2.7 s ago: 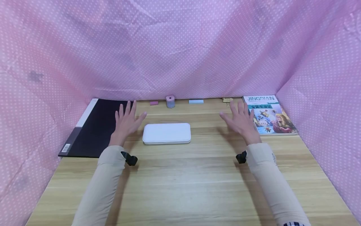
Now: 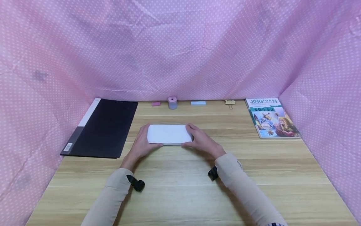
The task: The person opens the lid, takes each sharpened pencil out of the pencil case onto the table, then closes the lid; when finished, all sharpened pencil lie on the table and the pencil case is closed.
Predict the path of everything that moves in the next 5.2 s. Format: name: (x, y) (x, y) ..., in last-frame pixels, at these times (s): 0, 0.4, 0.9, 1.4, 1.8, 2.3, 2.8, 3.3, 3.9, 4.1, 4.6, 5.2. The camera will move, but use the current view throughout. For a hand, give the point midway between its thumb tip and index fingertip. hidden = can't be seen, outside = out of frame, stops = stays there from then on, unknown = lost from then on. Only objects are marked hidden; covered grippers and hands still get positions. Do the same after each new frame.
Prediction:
white pencil case with hinged lid: (170, 134) (170, 134) (170, 134) (170, 134) (169, 134) (170, 134) (168, 134) (169, 127) stops

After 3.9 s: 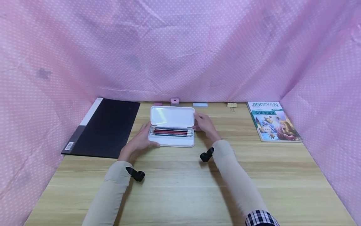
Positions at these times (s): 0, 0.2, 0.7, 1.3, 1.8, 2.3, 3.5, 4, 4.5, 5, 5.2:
red and black pencil: (171, 131) (171, 131) (171, 131) (173, 130) (207, 127) (219, 129) (221, 127) stops
dark green pencil: hidden hidden hidden hidden hidden hidden hidden (171, 130) (171, 130) (173, 128) (185, 128)
right hand: (192, 114) (193, 112) (183, 130) (184, 131) (218, 129) (231, 130) (219, 124) (186, 131) (181, 133) (187, 131) (196, 130)

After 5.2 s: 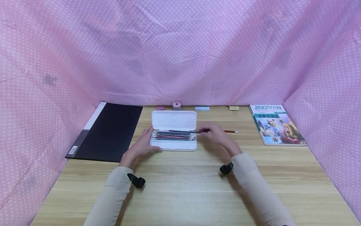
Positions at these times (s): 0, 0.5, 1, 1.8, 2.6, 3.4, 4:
dark green pencil: (187, 131) (213, 133) (220, 137) (220, 136) (223, 139) stops
right hand: (198, 133) (224, 136) (232, 137) (232, 136) (200, 133) (183, 140) (184, 140)

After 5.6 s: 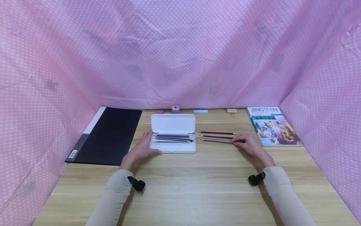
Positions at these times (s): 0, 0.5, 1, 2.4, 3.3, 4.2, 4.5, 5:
magenta striped pencil with black eraser: (174, 139) (174, 139) (174, 139) (173, 138) (218, 143) (225, 147) stops
right hand: (233, 143) (232, 140) (205, 135) (184, 140) (227, 147) (235, 149) stops

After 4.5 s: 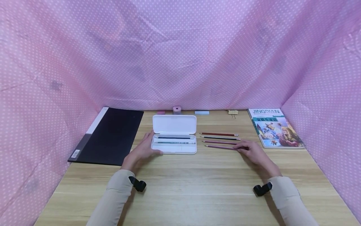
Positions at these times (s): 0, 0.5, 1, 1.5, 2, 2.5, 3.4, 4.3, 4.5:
teal pencil: (175, 143) (175, 143) (175, 143) (175, 143) (175, 143) (175, 143) (195, 142) (227, 156) (227, 156)
right hand: (236, 150) (234, 148) (205, 138) (182, 142) (181, 144) (182, 145) (205, 145) (236, 158) (235, 158)

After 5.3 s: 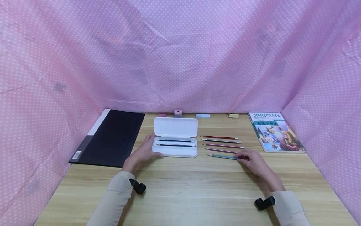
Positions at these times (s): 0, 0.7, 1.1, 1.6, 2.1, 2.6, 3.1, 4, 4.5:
dark blue striped pencil: (175, 141) (175, 141) (175, 141) (175, 141) (175, 145) (175, 145) (175, 146) (180, 142) (208, 145)
right hand: (237, 160) (225, 150) (196, 143) (183, 145) (183, 148) (183, 148) (183, 148) (189, 144) (217, 149)

